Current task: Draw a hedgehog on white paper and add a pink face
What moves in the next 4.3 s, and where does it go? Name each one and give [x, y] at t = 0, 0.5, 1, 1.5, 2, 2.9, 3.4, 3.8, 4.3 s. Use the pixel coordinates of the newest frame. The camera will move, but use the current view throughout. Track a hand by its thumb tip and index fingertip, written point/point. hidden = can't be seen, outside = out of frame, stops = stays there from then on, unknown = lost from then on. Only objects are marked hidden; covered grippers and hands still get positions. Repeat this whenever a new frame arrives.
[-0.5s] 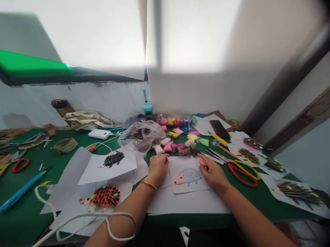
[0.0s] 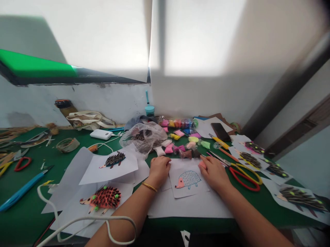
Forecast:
magenta clay packet: [180, 149] [179, 148] [182, 151] [182, 160] [180, 162] [174, 156] [175, 154] stops
left hand: [169, 164]/[171, 162] [175, 169]/[174, 165] [177, 162]/[177, 159] [179, 163]/[181, 161] [178, 163]/[179, 165] [173, 159]/[173, 161] [170, 157]/[173, 161] [175, 159]/[176, 165] [170, 156]/[169, 160]
right hand: [201, 164]/[200, 157] [177, 150]/[177, 148] [184, 151]/[181, 149] [185, 161]/[183, 162] [183, 164]/[181, 166] [177, 157]/[178, 160] [179, 152]/[177, 148] [177, 163]/[175, 160] [177, 155]/[176, 153]

